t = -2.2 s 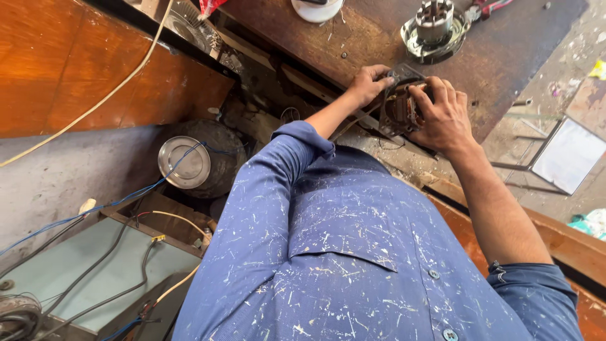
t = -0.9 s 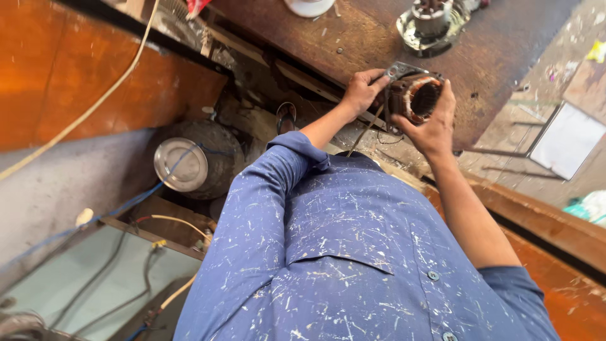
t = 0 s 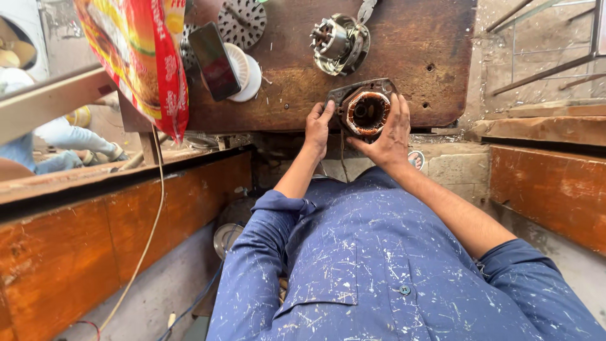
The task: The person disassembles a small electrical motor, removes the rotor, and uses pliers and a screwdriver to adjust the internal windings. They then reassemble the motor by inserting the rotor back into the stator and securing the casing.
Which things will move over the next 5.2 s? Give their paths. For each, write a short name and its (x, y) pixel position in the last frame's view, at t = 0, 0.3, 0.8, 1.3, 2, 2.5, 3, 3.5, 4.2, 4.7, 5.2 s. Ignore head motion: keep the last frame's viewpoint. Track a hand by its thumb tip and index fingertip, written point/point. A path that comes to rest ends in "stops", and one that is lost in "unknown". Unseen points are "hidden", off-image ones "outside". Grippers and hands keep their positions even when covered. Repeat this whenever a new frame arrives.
motor stator with copper windings and mounting bracket: (365, 112) (364, 112) (353, 122) (348, 136) (337, 142) (341, 134) (337, 134) (334, 138) (336, 132) (362, 119) (394, 112)
left hand: (331, 103)/(336, 108) (316, 96)/(335, 101) (314, 84)/(350, 80) (314, 107)/(340, 98) (298, 101)/(345, 100) (297, 90)/(342, 88) (289, 94)/(332, 92) (288, 95)/(336, 92) (299, 97)/(340, 93) (325, 102)/(351, 98) (373, 103)/(372, 99)
right hand: (351, 142)/(395, 96) (352, 139)/(396, 96) (346, 153)/(381, 90) (340, 166)/(372, 103) (339, 176)/(370, 112) (336, 175)/(369, 101) (332, 173)/(363, 98) (328, 188)/(367, 104) (392, 109)/(372, 91) (394, 106)/(384, 102) (420, 102)/(414, 100)

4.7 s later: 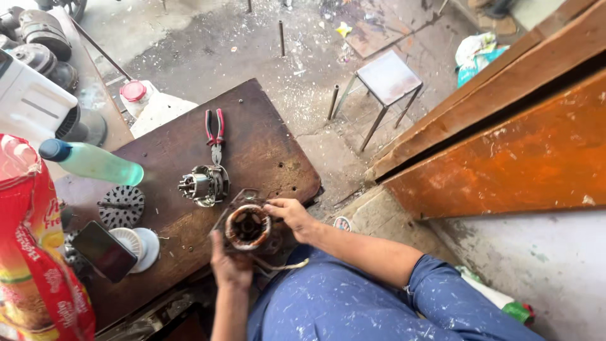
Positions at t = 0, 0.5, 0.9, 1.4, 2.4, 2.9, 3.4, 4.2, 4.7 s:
motor stator with copper windings and mounting bracket: (249, 226) (276, 207) (277, 206) (281, 209) (275, 200) (272, 201) (271, 203) (272, 202) (270, 188)
pliers with red and black handles: (216, 141) (216, 141) (216, 141) (219, 141) (284, 172) (310, 162) (302, 201) (318, 193) (316, 186)
left hand: (209, 232)/(232, 217) (254, 210)/(255, 207) (259, 212)/(258, 213) (265, 217)/(262, 217) (254, 201)/(254, 200) (253, 210)/(253, 212) (252, 214)/(252, 215) (284, 222)/(288, 222) (273, 205)/(288, 202)
right hand: (267, 205)/(261, 205) (288, 190)/(285, 191) (258, 150)/(248, 129) (235, 138)/(224, 133) (301, 172)/(290, 167) (313, 180)/(312, 163) (308, 214)/(308, 196) (315, 210)/(316, 195) (314, 206)/(318, 189)

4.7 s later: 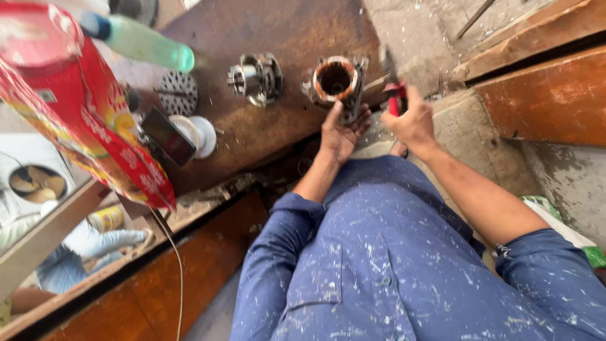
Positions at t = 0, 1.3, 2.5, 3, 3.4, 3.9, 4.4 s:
motor stator with copper windings and mounting bracket: (336, 83) (331, 84) (328, 86) (330, 87) (342, 76) (363, 50) (352, 47)
pliers with red and black handles: (394, 87) (367, 26) (333, 32) stops
left hand: (337, 105)/(355, 103) (329, 110)/(332, 112) (321, 112)/(319, 113) (318, 117)/(318, 116) (267, 183)/(273, 185) (266, 219)/(267, 223) (329, 239)/(331, 245)
right hand: (386, 112)/(396, 91) (363, 53)/(372, 19) (351, 72)/(345, 68) (356, 67)/(350, 65) (366, 53)/(355, 61) (371, 41)/(358, 43) (353, 28)/(344, 33)

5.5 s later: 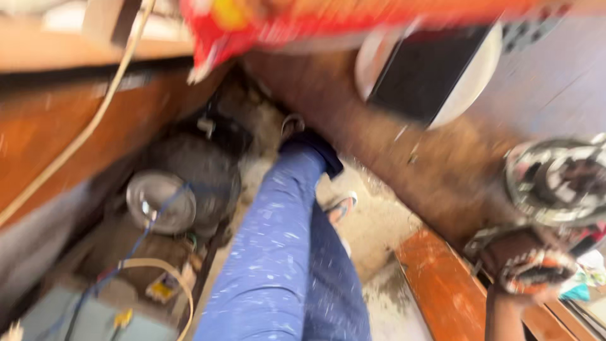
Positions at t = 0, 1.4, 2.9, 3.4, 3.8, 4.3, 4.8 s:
motor stator with copper windings and mounting bracket: (526, 263) (518, 228) (569, 300) (568, 302) (558, 289) (552, 285) outside
screwdriver with green handle and yellow shaft: hidden (271, 211) outside outside outside outside outside
left hand: (334, 115)/(329, 107) (246, 166)/(237, 164) (470, 253)/(542, 217) (465, 246)/(524, 218) (457, 243)/(512, 212) (459, 243)/(512, 209) (463, 265)/(480, 245)
right hand: (561, 270)/(556, 241) (545, 227)/(532, 220) (539, 270)/(548, 272) (547, 267)/(550, 273) (550, 265)/(551, 270) outside (533, 288)/(541, 269)

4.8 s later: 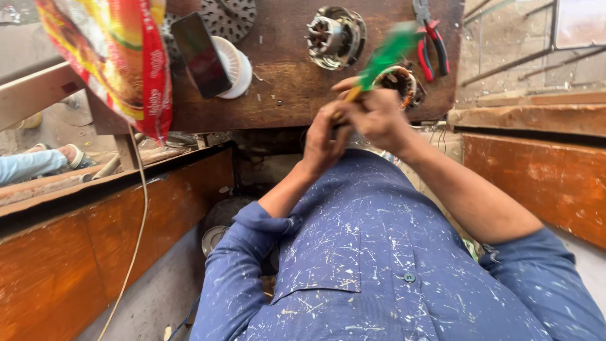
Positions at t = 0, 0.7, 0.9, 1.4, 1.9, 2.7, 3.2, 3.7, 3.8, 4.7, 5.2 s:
metal rotor with round end casing: (335, 37) (341, 32) (339, 35) (325, 62) (381, 90) (440, 83) (436, 70) (433, 70) (433, 69) (429, 68) (425, 71)
screwdriver with green handle and yellow shaft: (362, 85) (258, 66) (265, 66) stops
left hand: (350, 126)/(336, 107) (287, 87)/(284, 97) (294, 89)/(278, 81) (319, 84)/(315, 71) (346, 100)/(367, 93) (369, 99)/(362, 95) (372, 93)/(370, 86) (373, 95)/(370, 88) stops
right hand: (345, 99)/(344, 88) (354, 18)/(367, 2) (352, 29)/(366, 8) (338, 74)/(347, 30) (408, 114)/(398, 46) (446, 94)/(467, 50) (433, 79)/(465, 40) (423, 77)/(458, 42) (423, 76)/(458, 43) (401, 80)/(451, 46) (397, 86)/(445, 50)

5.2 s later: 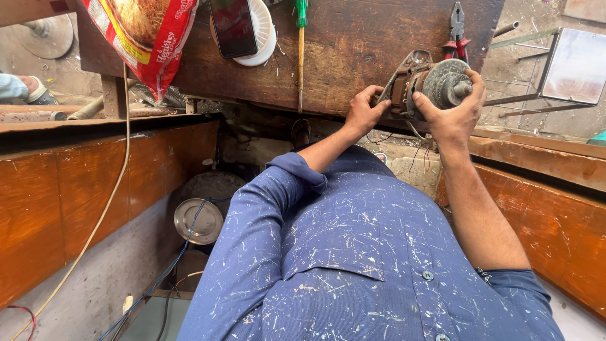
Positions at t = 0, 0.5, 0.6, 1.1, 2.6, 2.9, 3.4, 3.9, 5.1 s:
motor stator with copper windings and mounting bracket: (409, 90) (408, 90) (407, 91) (409, 92) (413, 81) (412, 81) (411, 84) (409, 90) (396, 88)
metal rotor with round end casing: (445, 87) (442, 90) (438, 92) (437, 96) (452, 75) (450, 76) (446, 86) (442, 96) (400, 67)
left hand: (390, 101)/(388, 94) (390, 100)/(388, 92) (390, 101)/(388, 92) (390, 103)/(388, 95) (412, 107)/(400, 85) (413, 111)/(403, 86) (415, 121)/(402, 89) (410, 119)/(391, 84) (368, 80)/(366, 61)
right hand: (416, 96)/(468, 72) (415, 100)/(467, 77) (411, 101)/(464, 77) (408, 103)/(461, 83) (428, 88)/(478, 61) (424, 87)/(476, 62) (426, 103)/(475, 71) (424, 110)/(467, 81) (414, 105)/(431, 88)

